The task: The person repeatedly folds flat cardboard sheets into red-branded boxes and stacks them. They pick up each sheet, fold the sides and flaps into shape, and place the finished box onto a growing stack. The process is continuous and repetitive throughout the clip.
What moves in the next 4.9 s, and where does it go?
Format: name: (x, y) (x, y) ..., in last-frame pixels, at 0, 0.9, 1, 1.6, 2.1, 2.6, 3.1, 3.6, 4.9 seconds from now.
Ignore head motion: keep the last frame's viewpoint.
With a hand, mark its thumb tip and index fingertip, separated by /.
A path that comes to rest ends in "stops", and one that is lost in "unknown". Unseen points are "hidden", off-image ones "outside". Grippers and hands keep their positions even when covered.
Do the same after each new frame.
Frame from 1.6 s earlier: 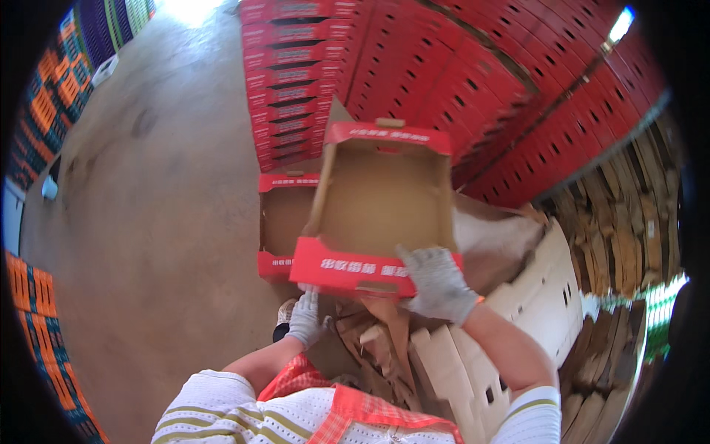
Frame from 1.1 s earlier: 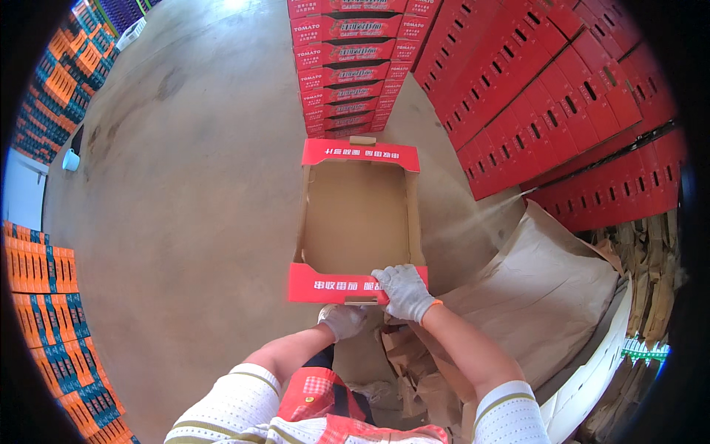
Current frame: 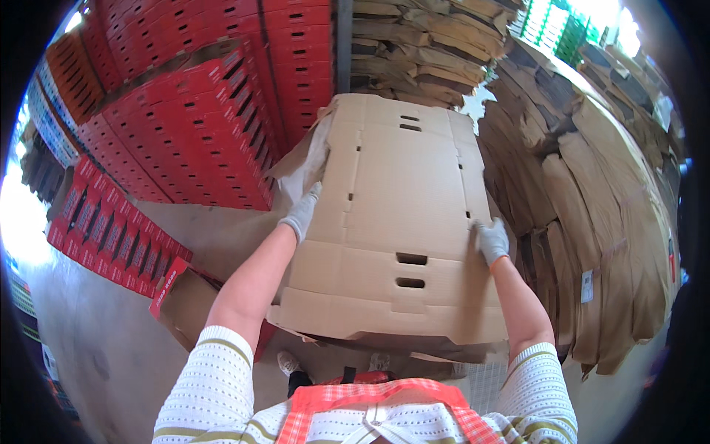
red cardboard tomato box: (405, 205) (411, 233) (411, 233) (417, 270) (422, 222) (397, 202) (365, 197) (379, 206) (417, 215)
left hand: (313, 209)/(326, 192) (318, 234)/(325, 211) (299, 251)/(307, 231) (360, 376)/(372, 345) (330, 225)/(353, 217) (447, 319)/(463, 319) (514, 234)/(473, 122) (510, 220)/(459, 132) (402, 328)/(411, 223)
right hand: (476, 215)/(498, 210) (482, 254)/(474, 237) (513, 263)/(505, 250) (482, 372)/(471, 359) (488, 252)/(489, 231) (502, 244)/(474, 151) (517, 143)/(520, 122) (538, 133)/(537, 113) (455, 252)/(447, 255)

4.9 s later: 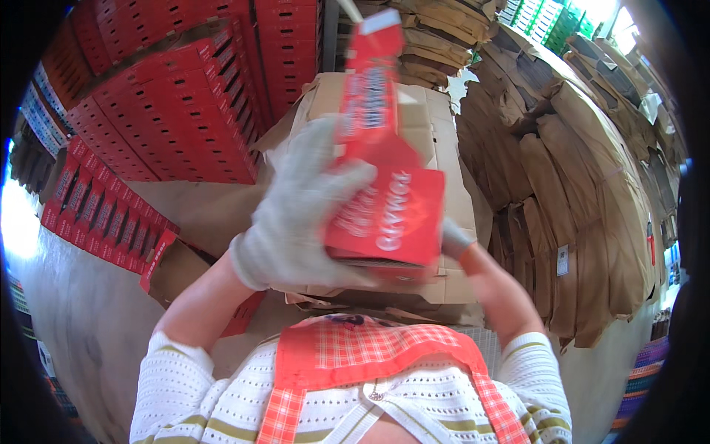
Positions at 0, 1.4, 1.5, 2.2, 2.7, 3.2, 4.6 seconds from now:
red cardboard tomato box: (383, 178) (382, 151) (366, 129) (405, 182) (401, 196) (449, 155) (401, 168)
left hand: (360, 270)/(359, 169) (449, 285)/(445, 240) (438, 302)/(439, 265) (363, 199)/(336, 191) (321, 234)/(333, 204) (371, 230)/(380, 217) (378, 171)/(392, 141)
right hand: (423, 217)/(416, 220) (387, 131)/(391, 125) (393, 146)/(400, 140) (460, 215)/(475, 198) (464, 274)/(464, 234) (521, 167)/(505, 132) (447, 144)/(444, 90)

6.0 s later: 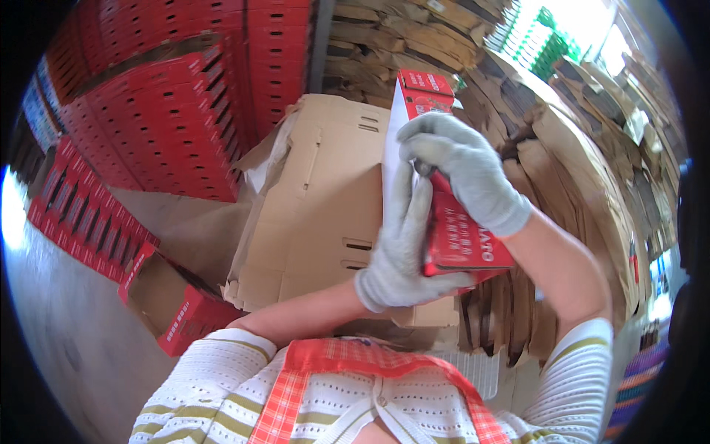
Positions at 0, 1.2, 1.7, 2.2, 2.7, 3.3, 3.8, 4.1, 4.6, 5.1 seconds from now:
red cardboard tomato box: (433, 183) (155, 288) (146, 280) stops
red cardboard tomato box: (338, 194) (338, 194) (338, 194) (363, 193) (363, 202) (363, 207) (360, 244) (360, 224) (376, 195) (303, 187)
left hand: (464, 278)/(439, 179) (223, 334)/(220, 335) (224, 302)/(223, 301) (272, 187)/(273, 191) (329, 218)/(335, 206) (306, 198)/(282, 198) (313, 329)/(297, 321) (292, 276)/(287, 245) (288, 240)/(302, 234) (385, 301)/(374, 235)
right hand: (420, 159)/(412, 154) (201, 311)/(185, 306) (192, 290)/(182, 270) (426, 228)/(449, 222) (381, 241)/(386, 218) (450, 258)/(436, 253) (430, 339)/(425, 330) (430, 291)/(424, 260) (465, 209)/(448, 176) (393, 109)/(400, 96)

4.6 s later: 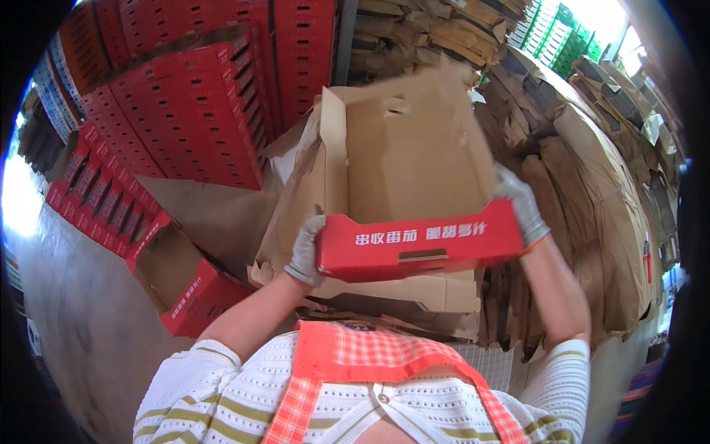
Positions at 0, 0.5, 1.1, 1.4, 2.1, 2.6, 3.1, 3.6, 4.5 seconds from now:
red cardboard tomato box: (410, 178) (343, 166) (346, 158) (348, 163) (365, 163) (406, 162) (445, 152) (431, 145) (411, 141)
left hand: (322, 221)/(335, 216) (418, 279)/(411, 214) (465, 197)/(434, 134) (474, 201)/(434, 151) (377, 237)/(387, 163) (413, 249)/(441, 166) (493, 238)/(512, 152) (496, 255)/(445, 156) (444, 248)/(411, 171)
right hand: (493, 195)/(476, 164) (430, 97)/(435, 85) (480, 126)/(479, 118) (496, 116)/(502, 125) (446, 135)/(441, 97) (433, 217)/(429, 217) (504, 171)/(506, 142) (465, 172)/(479, 174) (398, 66)/(398, 74)

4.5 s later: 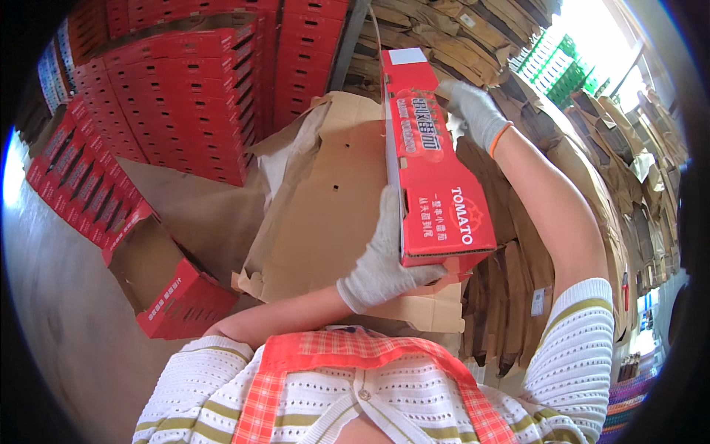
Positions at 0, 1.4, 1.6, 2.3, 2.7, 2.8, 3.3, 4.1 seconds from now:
red cardboard tomato box: (427, 166) (392, 251) (395, 223) (391, 214) (386, 207) (386, 204) (375, 205) (460, 210)
left hand: (446, 275)/(420, 195) (282, 310)/(306, 297) (319, 232)/(317, 205) (396, 321)/(400, 304) (468, 257)/(443, 187) (469, 262)/(443, 191) (488, 236)/(472, 144) (453, 294)/(497, 242)
right hand: (421, 86)/(417, 93) (439, 344)/(429, 319) (439, 270)/(452, 244) (454, 189)/(451, 144) (503, 174)/(511, 164) (508, 173)/(511, 177) (462, 169)/(457, 165) (459, 227)/(453, 227)

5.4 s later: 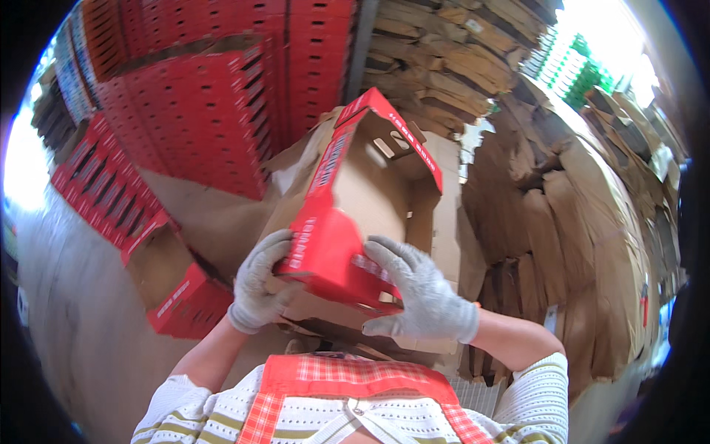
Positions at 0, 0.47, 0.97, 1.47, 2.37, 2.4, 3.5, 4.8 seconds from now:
red cardboard tomato box: (372, 205) (222, 216) (146, 259) stops
red cardboard tomato box: (438, 228) (438, 228) (438, 228) (438, 228) (391, 202) (390, 202) (353, 225) (305, 216)
left hand: (301, 288)/(286, 248) (226, 327)/(206, 313) (215, 317)/(207, 305) (223, 316)/(226, 311) (297, 199)/(303, 203) (298, 202)/(304, 206) (325, 239)/(310, 231) (373, 318)/(381, 308)
right hand: (365, 313)/(369, 252) (282, 285)/(257, 239) (192, 297)/(173, 278) (191, 301)/(175, 273) (472, 248)/(466, 242) (469, 252)/(463, 246) (442, 269)/(442, 257) (394, 196)/(392, 137)

